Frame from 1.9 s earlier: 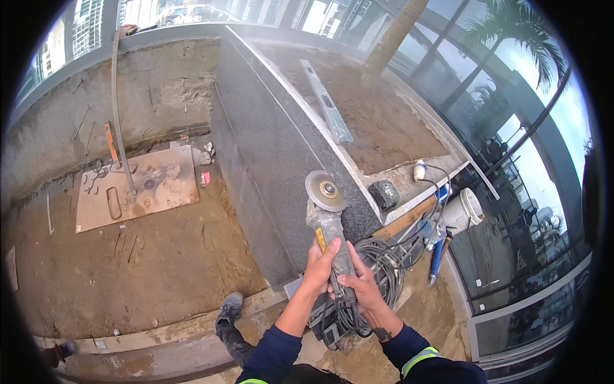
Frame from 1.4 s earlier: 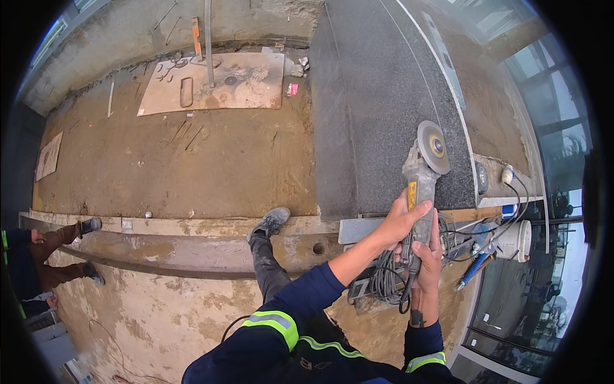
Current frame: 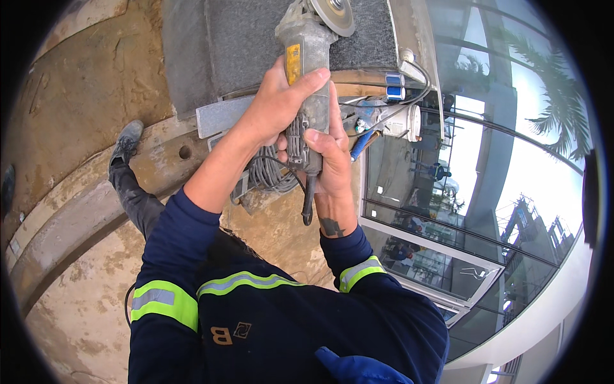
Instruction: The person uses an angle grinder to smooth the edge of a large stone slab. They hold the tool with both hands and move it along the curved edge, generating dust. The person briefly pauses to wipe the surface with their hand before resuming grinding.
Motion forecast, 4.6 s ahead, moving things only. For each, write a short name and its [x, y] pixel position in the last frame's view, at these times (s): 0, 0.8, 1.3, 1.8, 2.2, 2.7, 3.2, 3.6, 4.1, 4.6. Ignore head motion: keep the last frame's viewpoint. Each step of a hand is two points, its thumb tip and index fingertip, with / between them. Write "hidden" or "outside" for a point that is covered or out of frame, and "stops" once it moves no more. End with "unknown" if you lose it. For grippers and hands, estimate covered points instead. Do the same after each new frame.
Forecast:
grey angle grinder: [307, 77] [312, 72] [319, 66] [318, 61] [318, 63] [317, 73] [312, 82] [312, 80] [313, 72] [311, 82]
left hand: [327, 71]/[312, 67] [332, 61]/[315, 56] [339, 58]/[322, 52] [342, 62]/[316, 54] [341, 63]/[314, 57] [338, 73]/[315, 64] [331, 84]/[313, 71] [330, 80]/[314, 68] [332, 70]/[313, 60] [330, 83]/[312, 71]
right hand: [308, 133]/[324, 85] [316, 123]/[329, 75] [326, 116]/[337, 75] [334, 114]/[315, 89] [332, 117]/[315, 91] [323, 131]/[321, 90] [316, 146]/[324, 98] [316, 141]/[328, 91] [314, 132]/[329, 83] [313, 143]/[328, 93]

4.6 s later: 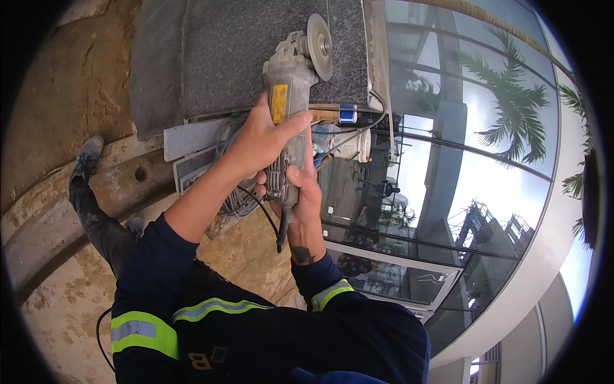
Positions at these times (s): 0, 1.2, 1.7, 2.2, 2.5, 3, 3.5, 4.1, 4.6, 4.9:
grey angle grinder: [289, 111] [290, 107] [283, 128] [291, 110] [281, 132] [282, 114] [269, 116] [270, 108] [208, 111] [120, 165]
left hand: [309, 114]/[287, 101] [308, 107]/[290, 94] [300, 132]/[281, 112] [308, 108]/[290, 98] [299, 136]/[281, 115] [292, 117]/[278, 104] [278, 117]/[263, 104] [274, 114]/[263, 100] [208, 127]/[202, 115] [137, 176]/[137, 161]
right hand: [291, 169]/[300, 121] [291, 163]/[302, 119] [284, 187]/[294, 139] [290, 163]/[299, 120] [280, 192]/[291, 142] [273, 172]/[287, 127] [266, 173]/[281, 128] [264, 170]/[278, 125] [231, 229]/[248, 135] [467, 87]/[449, 79]

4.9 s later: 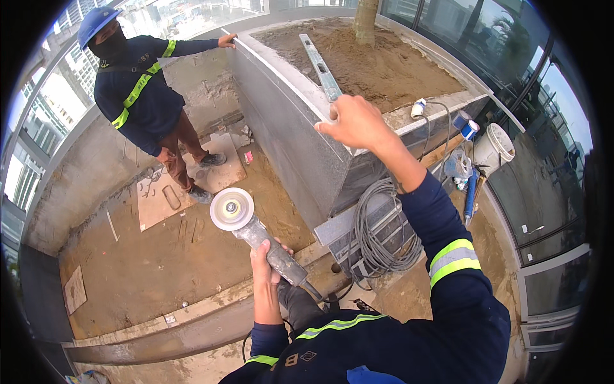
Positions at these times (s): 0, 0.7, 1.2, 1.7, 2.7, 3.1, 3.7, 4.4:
grey angle grinder: [261, 242] [317, 210] [334, 205] [337, 205] [333, 194] [335, 199] [337, 205] [334, 204]
left hand: [265, 243]/[270, 241] [323, 211]/[327, 208] [342, 208]/[343, 205] [343, 208]/[345, 206] [340, 193]/[343, 195] [341, 199]/[344, 201] stops
right hand: [318, 121]/[334, 111] [323, 246]/[333, 216] [337, 240]/[345, 222] [337, 240]/[342, 225] [332, 227]/[336, 220] [335, 234]/[337, 225] stops

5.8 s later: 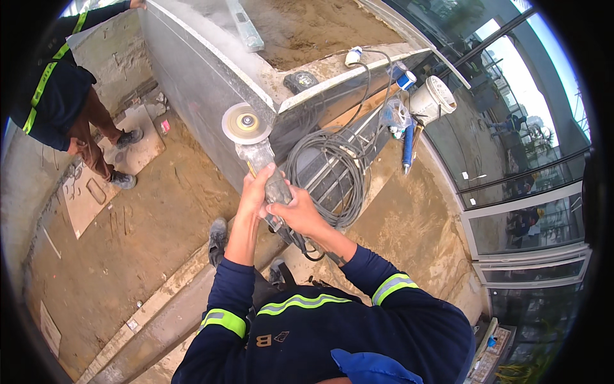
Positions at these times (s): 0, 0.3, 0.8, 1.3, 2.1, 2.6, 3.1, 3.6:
grey angle grinder: [263, 166] [255, 159] [175, 276] [228, 262] [200, 354] [202, 380] [198, 377] [196, 372]
left hand: [271, 164]/[273, 167] [258, 159]/[264, 161] [181, 278]/[182, 262] [246, 268]/[247, 256] [209, 354]/[216, 342] [209, 377]/[212, 366] [207, 375]/[209, 364] [205, 370]/[205, 359]
right hand: [270, 207]/[270, 196] [264, 204]/[263, 190] [222, 299]/[210, 277] [269, 300]/[256, 262] [247, 373]/[231, 356] outside/[234, 382] outside/[228, 375] outside/[227, 375]

